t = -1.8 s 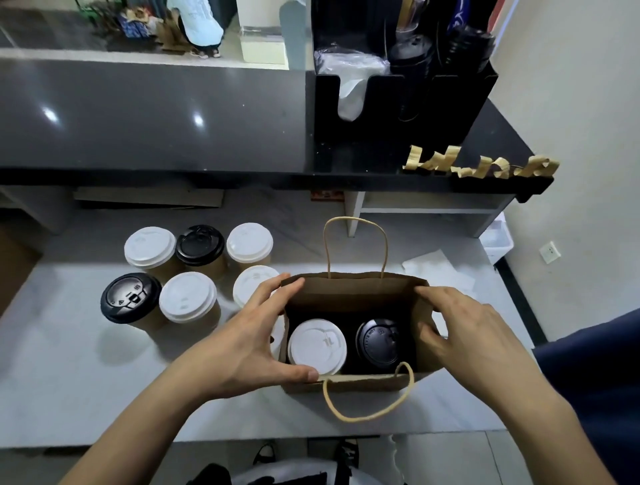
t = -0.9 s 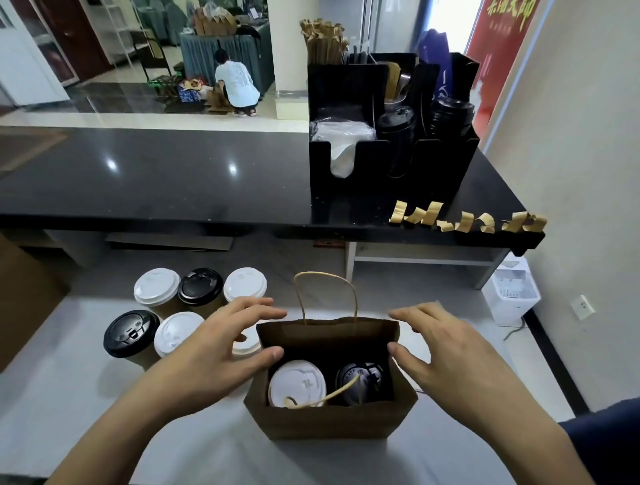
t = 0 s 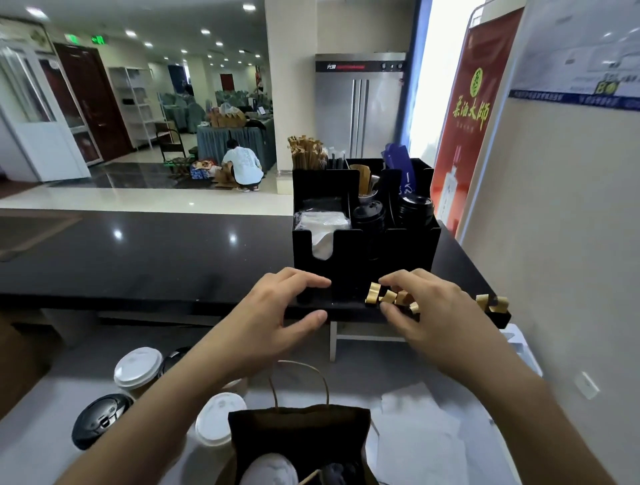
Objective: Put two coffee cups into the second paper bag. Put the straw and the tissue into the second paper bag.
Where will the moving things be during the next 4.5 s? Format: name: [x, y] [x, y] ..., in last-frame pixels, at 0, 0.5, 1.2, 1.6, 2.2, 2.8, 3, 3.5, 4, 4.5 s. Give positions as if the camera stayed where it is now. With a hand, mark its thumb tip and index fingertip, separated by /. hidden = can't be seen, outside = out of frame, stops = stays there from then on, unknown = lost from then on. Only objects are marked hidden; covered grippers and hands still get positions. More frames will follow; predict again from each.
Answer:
wrapped dark straws: hidden hidden hidden hidden hidden [339, 146] [340, 140] [334, 123] [286, 175] [229, 264]
left hand: [324, 309]/[331, 277] [347, 206]/[350, 184] [335, 164]/[335, 150] [326, 164]/[326, 152] [295, 164]/[292, 151] [309, 180]/[309, 169] [313, 179]/[313, 168] [300, 173]/[303, 159] [277, 211]/[286, 205] [238, 282]/[241, 274]
right hand: [381, 299]/[377, 278] [367, 201]/[365, 188] [349, 151]/[347, 151] [337, 154]/[336, 147] [326, 169]/[336, 166] [339, 128]/[339, 127] [345, 116]/[343, 114] [347, 87]/[345, 67] [292, 161]/[283, 134] [224, 254]/[218, 246]

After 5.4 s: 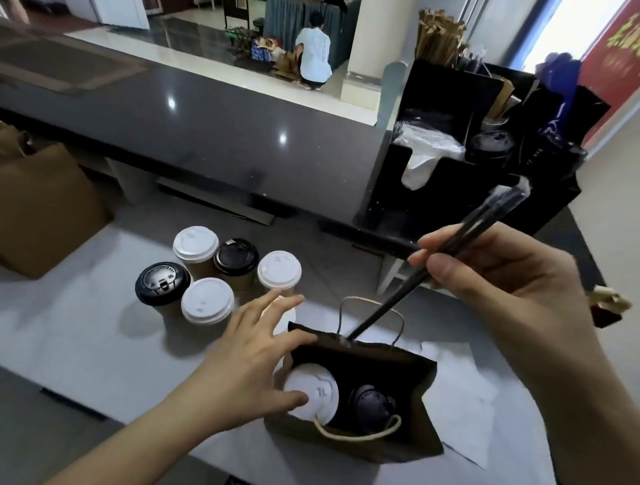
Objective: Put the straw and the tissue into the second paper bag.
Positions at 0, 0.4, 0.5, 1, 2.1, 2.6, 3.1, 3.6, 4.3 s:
brown paper bag with handles: [355, 395] [355, 398] [355, 397] [346, 399] [352, 392] [367, 391] stops
wrapped dark straws: [435, 264] [381, 327] [360, 340] [320, 355] hidden hidden hidden hidden hidden
left hand: [309, 402]/[318, 341] [310, 422]/[320, 321] [310, 425]/[320, 319] [309, 426]/[320, 319] [313, 434]/[325, 321] [328, 425]/[344, 318] [332, 428]/[353, 328] [328, 439]/[351, 323] [326, 442]/[353, 325]
right hand: [435, 272]/[426, 251] [380, 338]/[370, 325] [367, 345]/[355, 336] [339, 376]/[332, 370] [377, 392]/[380, 387] [424, 398]/[427, 377] [425, 405]/[430, 378] [448, 410]/[448, 378] [451, 413]/[448, 380]

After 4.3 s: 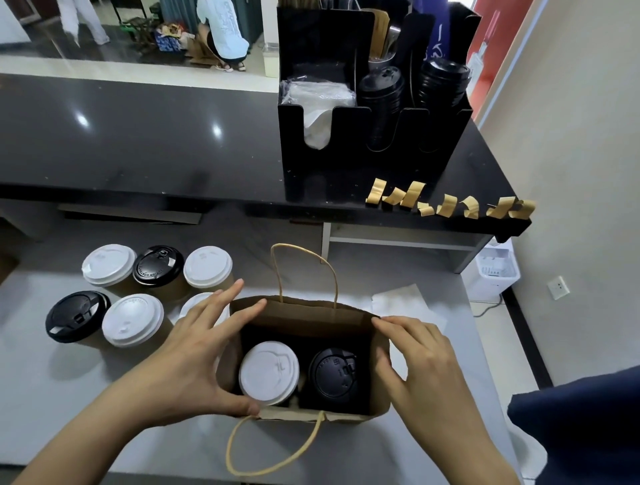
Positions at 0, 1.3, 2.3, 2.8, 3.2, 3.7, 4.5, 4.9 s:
white tissue: [405, 320] [405, 320] [405, 320] [405, 320] [405, 320] [405, 320] [420, 329] [415, 335]
left hand: [256, 422]/[266, 300] [288, 315]/[300, 277] [255, 321]/[259, 304] [264, 354]/[270, 328] [267, 356]/[273, 329] [266, 358]/[273, 332] [267, 363]/[276, 339] [264, 375]/[275, 333]
right hand: [382, 355]/[374, 324] [402, 313]/[396, 293] [403, 283]/[400, 276] [378, 359]/[390, 324] [397, 340]/[393, 330] [387, 368]/[400, 333] [441, 327]/[431, 338] [423, 326]/[421, 328]

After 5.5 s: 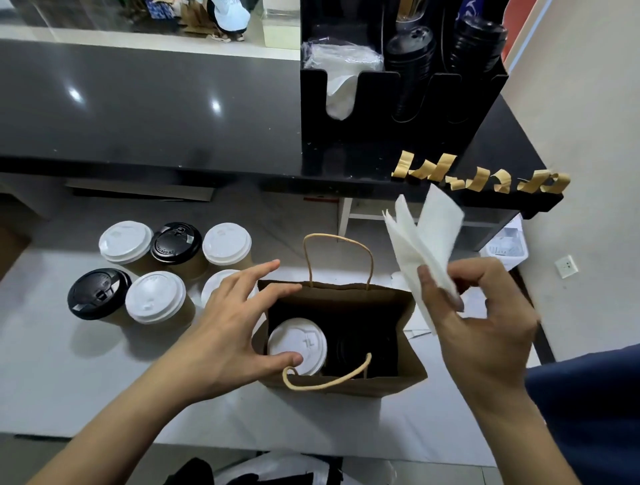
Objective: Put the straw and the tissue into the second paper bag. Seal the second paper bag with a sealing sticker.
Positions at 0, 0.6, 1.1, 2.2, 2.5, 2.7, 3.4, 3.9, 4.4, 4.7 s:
white tissue: [425, 245] [302, 330] [311, 348] [323, 341] [323, 341] [323, 341] hidden hidden hidden hidden
left hand: [298, 365]/[302, 289] [298, 376]/[298, 279] [297, 367]/[295, 282] [266, 375]/[263, 316] [270, 356]/[271, 327] [270, 343]/[273, 324] [280, 327]/[284, 316] [283, 321]/[292, 311] stops
right hand: [420, 278]/[434, 283] [337, 345]/[325, 337] [311, 342]/[346, 372] [403, 340]/[409, 338] [380, 374]/[385, 341] [386, 357]/[386, 333] [397, 340]/[392, 324] [405, 298]/[401, 293] [414, 145]/[420, 150] [399, 155]/[419, 165]

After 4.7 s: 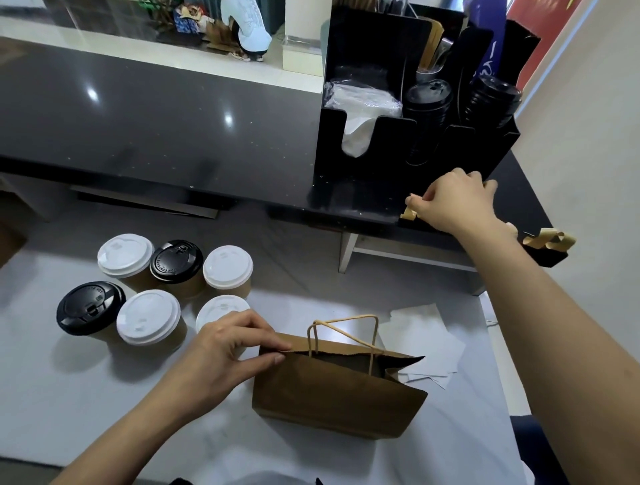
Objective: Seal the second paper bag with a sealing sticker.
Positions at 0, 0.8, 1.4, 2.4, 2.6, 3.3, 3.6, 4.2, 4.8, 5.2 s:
brown paper bag with handles: [335, 386] [336, 387] [333, 394] [325, 396] [323, 394] [324, 389] [324, 386] [326, 388] [329, 394] [329, 393]
tan sealing sticker: [410, 210] [401, 186] [394, 239] [279, 344] [280, 342] [280, 341] [277, 340] [277, 362] [279, 366] [280, 368]
left hand: [280, 359]/[290, 347] [278, 356]/[292, 346] [275, 358]/[284, 347] [268, 359]/[268, 347] [268, 359]/[265, 342] [268, 358]/[281, 343] [269, 359]/[282, 343] [268, 356]/[286, 343] [271, 356]/[285, 337] [271, 359]/[291, 345]
right hand: [410, 198]/[428, 209] [403, 187]/[405, 188] [397, 256]/[399, 239] [280, 362]/[276, 348] [280, 353]/[279, 343] [277, 351]/[275, 344] [274, 353]/[274, 342] [293, 368]/[275, 373] [279, 361]/[282, 363] [279, 359]/[280, 366]

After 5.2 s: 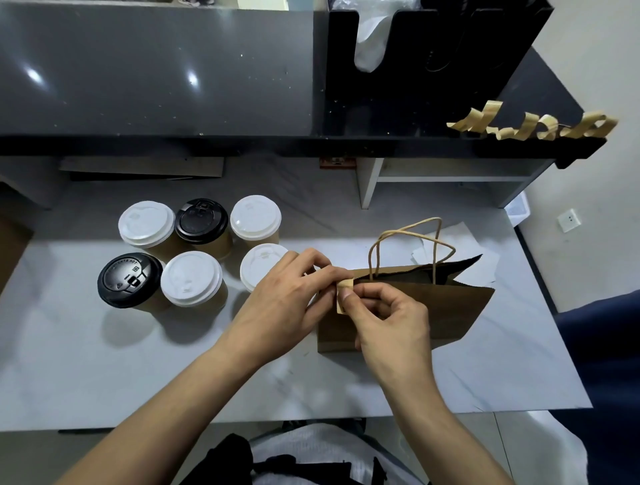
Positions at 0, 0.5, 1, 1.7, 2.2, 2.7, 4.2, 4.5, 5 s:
brown paper bag with handles: [400, 308] [400, 308] [401, 306] [402, 307] [400, 309] [400, 310] [411, 307] stops
tan sealing sticker: [344, 295] [345, 295] [348, 292] [351, 287] stops
left hand: [335, 287]/[348, 273] [336, 287]/[347, 275] [344, 279]/[342, 279] [348, 287]/[350, 276] [345, 278]/[343, 275] [346, 297]/[351, 272] [442, 281]/[439, 268] [442, 280]/[442, 270] [447, 281]/[445, 269]
right hand: [344, 286]/[347, 292] [346, 288]/[347, 302] [341, 290]/[360, 306] [344, 309]/[366, 318] [365, 308]/[389, 318] [424, 310]/[446, 322] [466, 282]/[481, 274] [471, 266]/[481, 265] [479, 127]/[478, 123]

